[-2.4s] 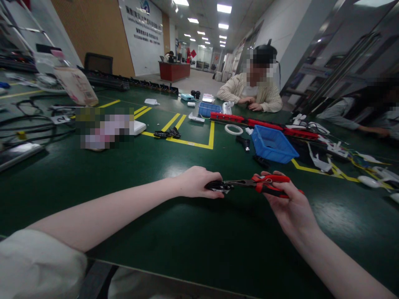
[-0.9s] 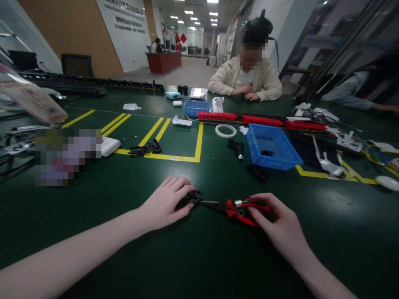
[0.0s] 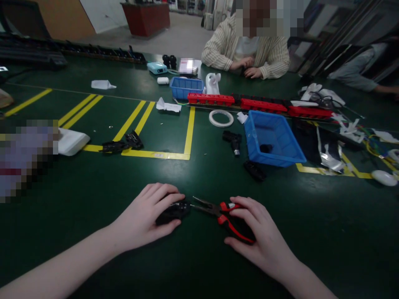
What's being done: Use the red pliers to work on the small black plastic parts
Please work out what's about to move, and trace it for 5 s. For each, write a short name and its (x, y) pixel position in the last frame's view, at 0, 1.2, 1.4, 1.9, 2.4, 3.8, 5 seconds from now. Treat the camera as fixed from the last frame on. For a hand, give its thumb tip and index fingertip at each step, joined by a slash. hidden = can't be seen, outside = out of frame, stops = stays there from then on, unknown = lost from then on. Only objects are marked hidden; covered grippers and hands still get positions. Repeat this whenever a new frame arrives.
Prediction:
red-handled long-nose pliers: (223, 213) (216, 196) (224, 198) (231, 188) (227, 200) (227, 198) (230, 198)
small black plastic part: (174, 212) (183, 207) (192, 201) (192, 196) (194, 199) (197, 196) (193, 194)
left hand: (177, 218)/(185, 199) (189, 219)/(190, 200) (197, 210)/(196, 198) (202, 207)/(197, 192) (202, 210)/(200, 194) (202, 205)/(199, 192) (203, 204)/(199, 192)
right hand: (228, 239)/(228, 213) (220, 207)/(217, 187) (220, 210)/(224, 187) (227, 197)/(231, 178) (221, 211)/(227, 191) (220, 208)/(228, 195) (222, 207)/(227, 195)

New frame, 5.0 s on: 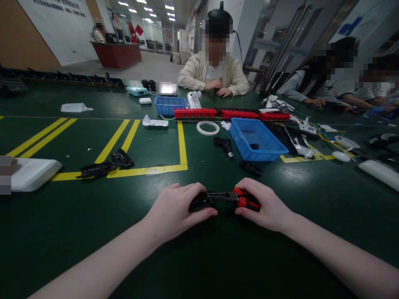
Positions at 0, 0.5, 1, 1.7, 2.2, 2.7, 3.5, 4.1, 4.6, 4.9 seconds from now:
left hand: (215, 211)/(206, 200) (216, 215)/(207, 201) (216, 212)/(207, 199) (217, 216)/(208, 199) (217, 217)/(209, 201) (215, 213)/(207, 199) (217, 217)/(213, 195) (218, 219)/(214, 187) (221, 224)/(216, 189) (221, 227)/(216, 189)

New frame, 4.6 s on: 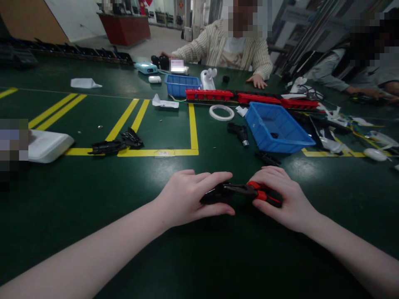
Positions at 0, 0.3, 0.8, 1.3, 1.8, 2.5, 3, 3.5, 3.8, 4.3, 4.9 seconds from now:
left hand: (236, 214)/(231, 177) (235, 217)/(230, 177) (233, 212)/(233, 178) (231, 213)/(234, 188) (231, 215)/(232, 188) (225, 208)/(236, 186) (225, 205)/(230, 179) (228, 204)/(228, 178) (228, 205)/(228, 179) (227, 201)/(228, 177) (230, 203)/(218, 189)
right hand: (251, 199)/(250, 190) (249, 200)/(249, 190) (249, 199)/(249, 190) (249, 199)/(248, 190) (249, 198)/(249, 188) (252, 197)/(252, 189) (251, 195)/(249, 184) (249, 196)/(251, 182) (251, 192)/(251, 178) stops

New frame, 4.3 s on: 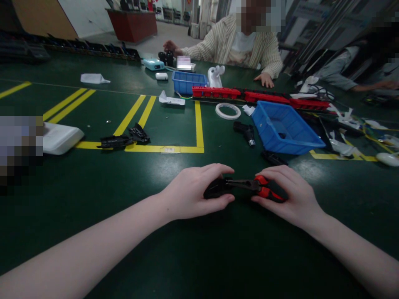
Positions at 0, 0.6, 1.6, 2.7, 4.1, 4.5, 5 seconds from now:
red-handled long-nose pliers: (260, 187) (260, 187) (262, 188) (261, 188) (273, 179) (272, 189) (260, 191)
left hand: (233, 199)/(234, 176) (235, 201)/(223, 188) (235, 202)/(227, 184) (236, 201)/(226, 185) (224, 200)/(233, 170) (217, 199)/(236, 172) (219, 200)/(235, 172)
right hand: (254, 195)/(257, 178) (254, 195)/(258, 176) (257, 193)/(258, 180) (255, 194)/(258, 180) (260, 187)/(266, 168) (269, 193)/(269, 186) (256, 193)/(251, 185)

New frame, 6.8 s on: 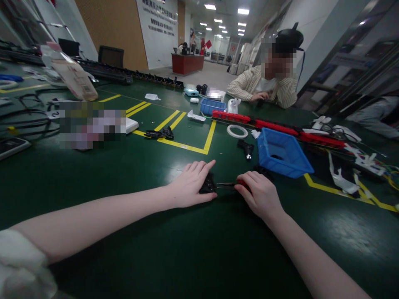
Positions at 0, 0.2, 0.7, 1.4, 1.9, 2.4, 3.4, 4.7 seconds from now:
red-handled long-nose pliers: (239, 184) (239, 186) (233, 197) (231, 200) (235, 200) stops
small black plastic part: (209, 185) (211, 193) (206, 203) (207, 205) (207, 206) (207, 201) (206, 202) (206, 198)
left hand: (217, 196)/(217, 161) (218, 208)/(225, 173) (215, 226)/(201, 205) (215, 232)/(202, 205) (216, 231)/(202, 206) (217, 226)/(203, 203) (216, 226)/(202, 204) (216, 224)/(206, 203)
right hand: (235, 184)/(237, 185) (238, 183)/(236, 185) (231, 189)/(229, 192) (228, 192)/(229, 197) (236, 189)/(232, 190) (228, 207)/(228, 185) (231, 198)/(233, 195) (231, 196)/(233, 193)

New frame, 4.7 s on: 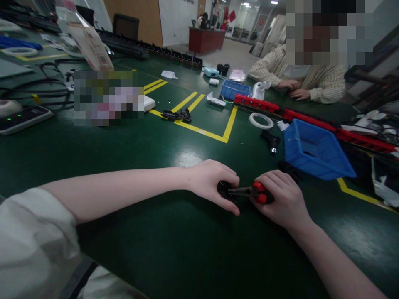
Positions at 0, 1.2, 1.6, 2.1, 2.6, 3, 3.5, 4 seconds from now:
red-handled long-nose pliers: (257, 193) (263, 183) stops
small black plastic part: (226, 189) (228, 175) stops
left hand: (237, 218)/(226, 194) (236, 189)/(239, 173) (238, 193)/(239, 172) (238, 192)/(238, 176) (238, 191)/(237, 174) (238, 189)/(237, 172) (238, 188)/(236, 172) (239, 188)/(235, 175)

